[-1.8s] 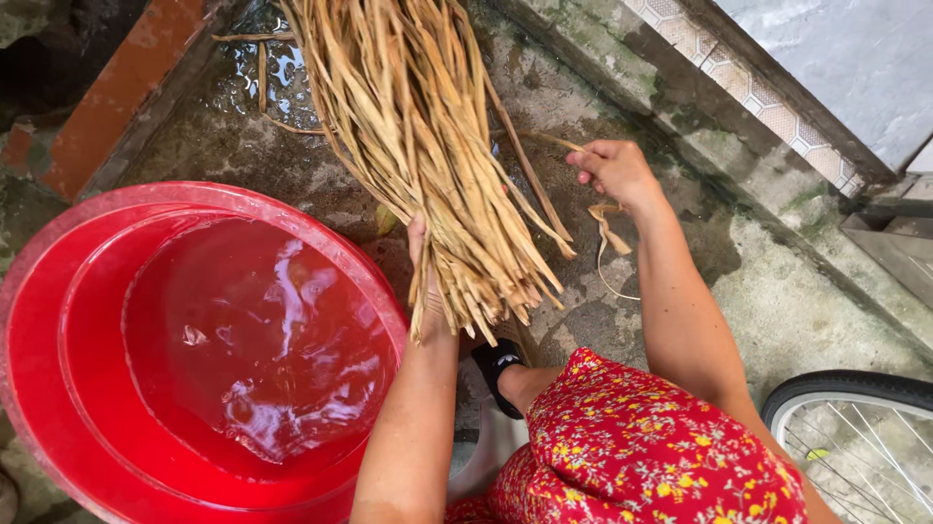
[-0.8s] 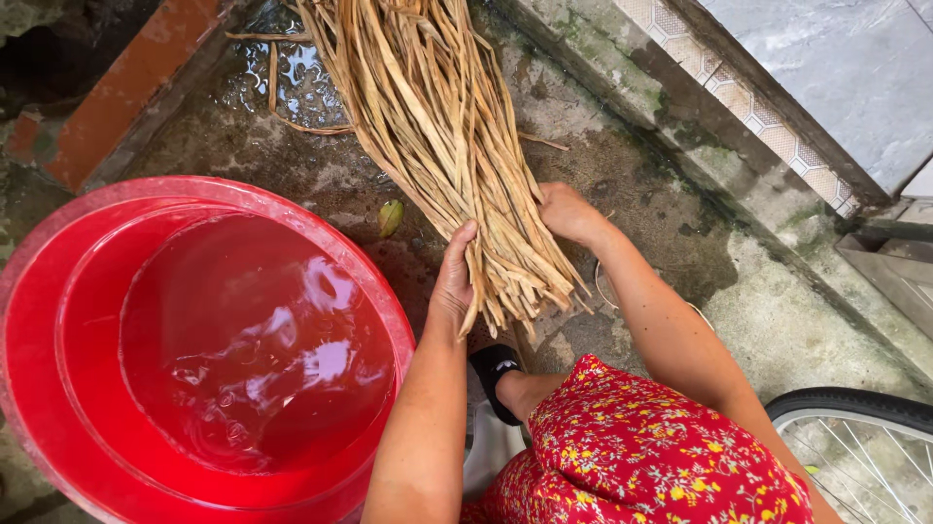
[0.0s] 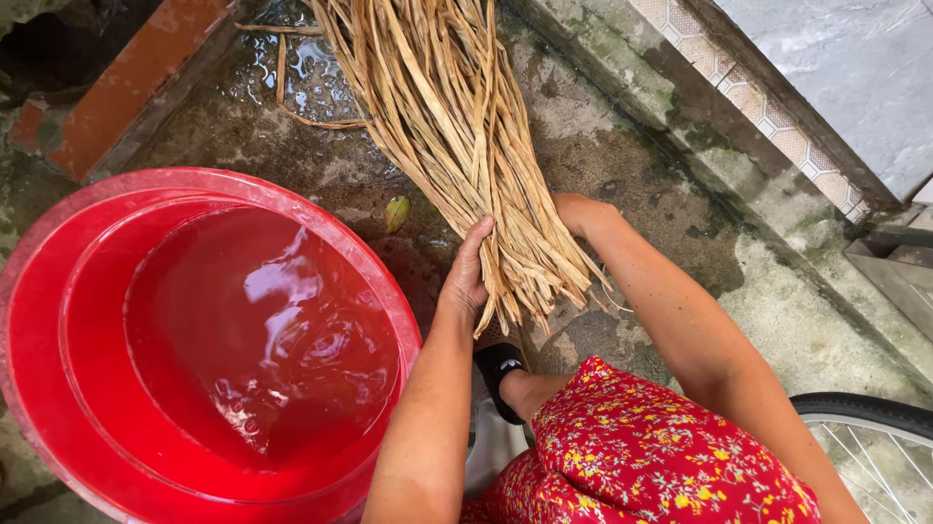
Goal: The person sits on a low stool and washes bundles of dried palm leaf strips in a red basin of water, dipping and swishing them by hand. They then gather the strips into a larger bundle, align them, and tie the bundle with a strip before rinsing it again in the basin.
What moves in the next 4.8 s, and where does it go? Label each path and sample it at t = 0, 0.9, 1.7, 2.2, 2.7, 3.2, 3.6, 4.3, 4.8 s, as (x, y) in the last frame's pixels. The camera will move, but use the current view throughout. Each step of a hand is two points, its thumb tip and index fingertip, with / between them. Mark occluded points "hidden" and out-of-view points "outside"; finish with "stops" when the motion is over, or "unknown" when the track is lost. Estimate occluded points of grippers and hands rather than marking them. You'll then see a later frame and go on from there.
bundle of dried palm leaf strips: (445, 116) (446, 124) (448, 124) (448, 124) (445, 121) (445, 103) (445, 98) (454, 89) (530, 22)
dried palm leaf tying strip: hidden (561, 199) (564, 222) (549, 195) (503, 209) (527, 210) (529, 211) (582, 209) (672, 88)
left hand: (487, 219)/(509, 216) (452, 225)/(438, 224) (469, 225)/(465, 232) (493, 251)/(473, 253) (507, 225)/(502, 216) (524, 235)/(530, 191) (533, 224)/(532, 217) (558, 219)/(561, 212) (540, 180)/(542, 152)
right hand: (517, 216)/(528, 212) (555, 191)/(557, 190) (562, 203)/(543, 196) (542, 202)/(536, 191) (509, 227)/(499, 204) (530, 207)/(522, 222) (541, 202)/(540, 187) (544, 206)/(549, 178) (655, 71)/(650, 69)

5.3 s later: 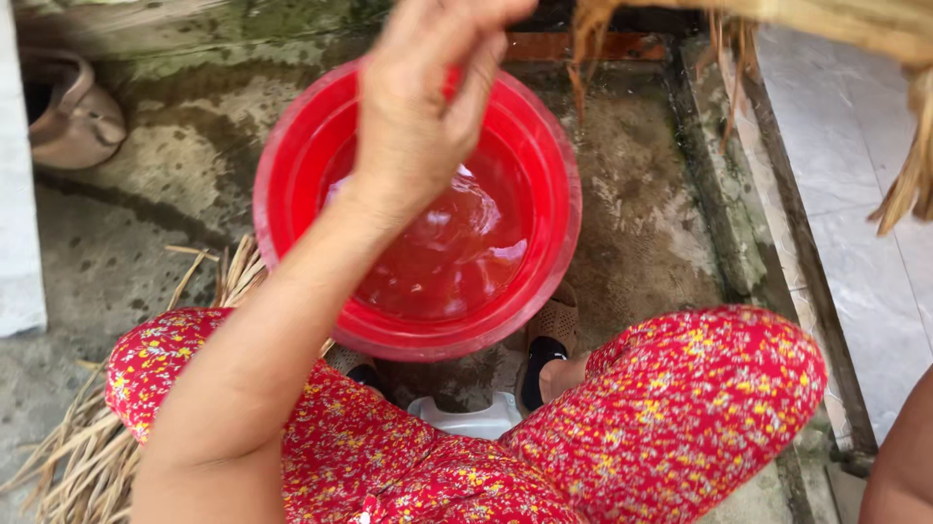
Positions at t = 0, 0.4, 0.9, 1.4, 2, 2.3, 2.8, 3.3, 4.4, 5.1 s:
bundle of dried palm leaf strips: (572, 167) (318, 28) (241, 278) (247, 296) (250, 296) (248, 294) stops
dried palm leaf tying strip: (633, 278) (533, 251) (377, 209) (376, 233) (375, 259) (379, 253) (383, 262) (384, 263) (387, 259) (394, 272)
left hand: (491, 51)/(502, 33) (100, 114)/outside (385, 255)/(360, 223) (386, 268)/(373, 257) (404, 259)/(392, 256) (405, 262)/(392, 256) (405, 265)/(396, 257) (409, 265)/(402, 256) (412, 267)/(386, 237) (398, 264)/(394, 261)

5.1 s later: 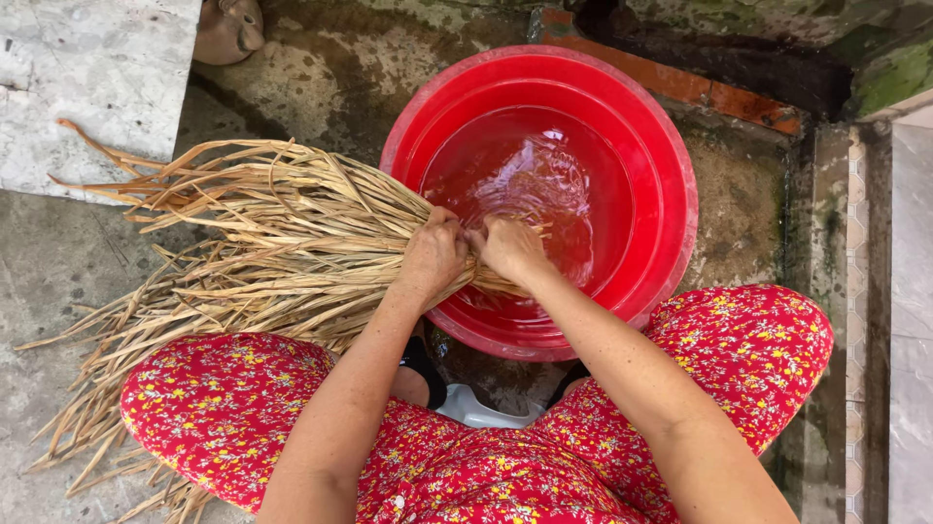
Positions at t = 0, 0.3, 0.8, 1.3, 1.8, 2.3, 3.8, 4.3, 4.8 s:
dried palm leaf tying strip: (469, 245) (473, 254) (469, 268) (463, 255) (471, 238) (463, 239) (463, 239) hidden hidden
dried palm leaf tying strip: hidden hidden hidden hidden hidden hidden (339, 165) (618, 149) (617, 207)
left hand: (462, 238)/(458, 235) (460, 243)/(454, 231) (452, 250)/(449, 235) (444, 247)/(442, 227) (465, 233)/(459, 223) (430, 211)/(429, 202) (202, 150)/(200, 148) (522, 190)/(537, 148) (475, 261)/(462, 171)
right hand: (471, 234)/(491, 234) (469, 245)/(488, 242) (467, 262)/(472, 248) (457, 240)/(459, 228) (468, 223)/(474, 212) (518, 196)/(531, 184) (513, 200)/(532, 175) (609, 189)/(589, 193) (610, 224)/(604, 217)

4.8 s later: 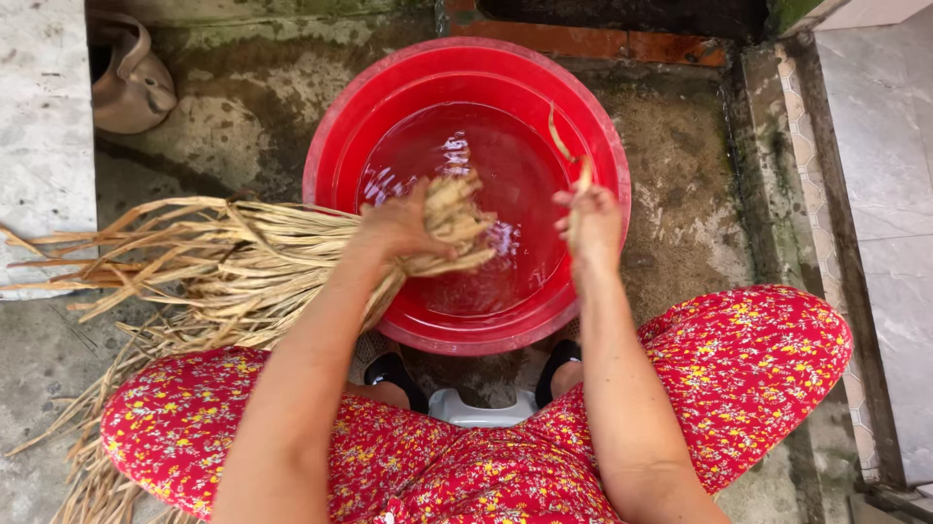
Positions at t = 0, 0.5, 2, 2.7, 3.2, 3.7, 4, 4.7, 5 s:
bundle of dried palm leaf strips: (299, 255) (312, 257) (313, 253) (305, 248) (305, 247) (306, 246) (299, 251) (349, 250) (358, 266)
dried palm leaf tying strip: (582, 175) (353, 128) (346, 172) (395, 231) (406, 222) (422, 226) (399, 221) (348, 233) (355, 254)
left hand: (454, 262)/(421, 175) (413, 263)/(370, 153) (384, 167)/(392, 165) (395, 220)/(386, 206) (406, 228)/(389, 200) (411, 209)/(405, 193) (350, 167)/(353, 182) (283, 176)/(295, 181) (266, 176)/(279, 185)
right hand: (579, 193)/(571, 188) (455, 229)/(443, 200) (501, 349)/(469, 319) (419, 232)/(412, 213) (416, 220)/(411, 202) (416, 247)/(425, 206) (417, 268)/(407, 259) (383, 289)/(386, 317) (435, 304)/(438, 335)

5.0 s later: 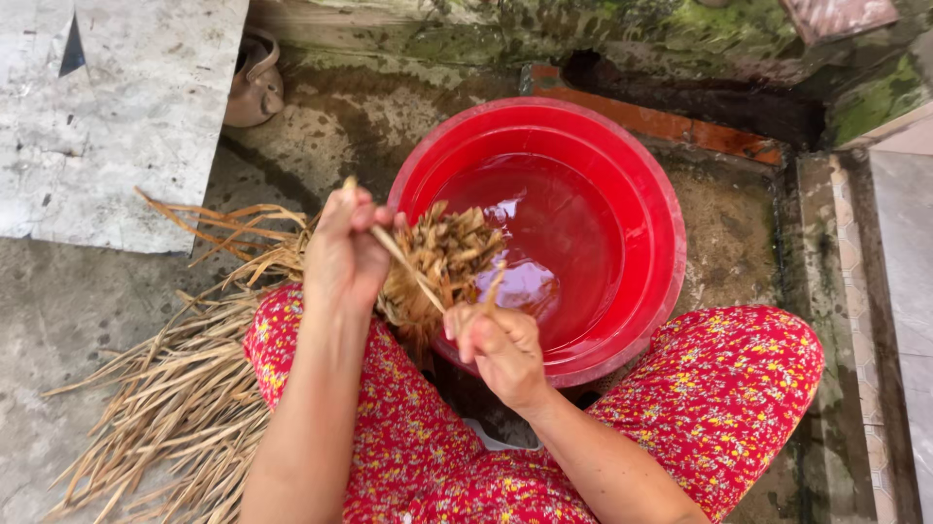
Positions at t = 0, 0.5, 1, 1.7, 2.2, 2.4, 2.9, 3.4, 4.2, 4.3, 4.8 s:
bundle of dried palm leaf strips: (401, 284) (370, 287) (369, 334) (352, 303) (335, 287) stops
dried palm leaf tying strip: (411, 271) (441, 349) (455, 400) (390, 380) (381, 349) (373, 354) (385, 316) (384, 332) (381, 322) (381, 321) (385, 340)
left hand: (347, 190)/(356, 200) (377, 266)/(388, 289) (405, 446)/(398, 473) (335, 367)/(356, 384) (367, 316)/(387, 327) (353, 316)/(374, 326) (377, 314)/(386, 326) (380, 329)/(400, 319) (380, 326)/(381, 310) (381, 324)/(376, 317) (380, 344)/(374, 344)
right hand: (479, 328)/(472, 358) (544, 369)/(547, 410) (602, 472)/(616, 494) (503, 298)/(464, 292) (439, 333)/(416, 341) (446, 314)/(422, 321) (396, 320)/(403, 307) (390, 343)/(385, 303) (392, 327)/(386, 319) (391, 326)/(386, 318) (393, 334)/(396, 325)

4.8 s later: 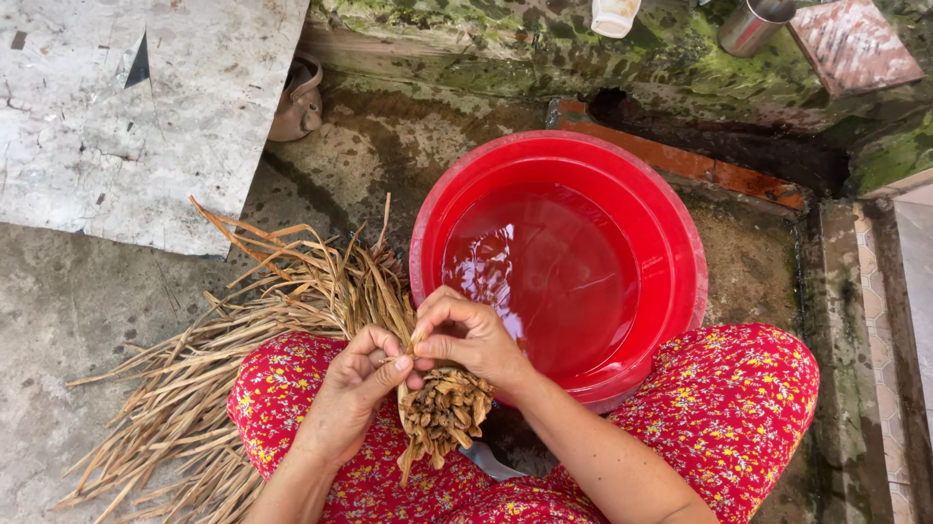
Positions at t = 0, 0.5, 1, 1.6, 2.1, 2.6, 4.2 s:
bundle of dried palm leaf strips: (372, 303) (375, 305) (377, 310) (378, 310) (386, 322) (384, 314) (613, 188)
dried palm leaf tying strip: (411, 354) (417, 363) (436, 369) (435, 375) (449, 395) (440, 380) (757, 109)
left hand: (406, 358)/(399, 358) (419, 373)/(402, 371) (420, 391)/(416, 381) (429, 387)/(412, 384) (433, 421)/(411, 421) (420, 448)/(425, 342) (587, 259)/(575, 137)
right hand: (420, 349)/(423, 340) (433, 363)/(425, 360) (438, 363)/(419, 354) (448, 367)/(443, 361) (474, 387)/(472, 379) (468, 361)/(461, 359) (720, 202)/(702, 134)

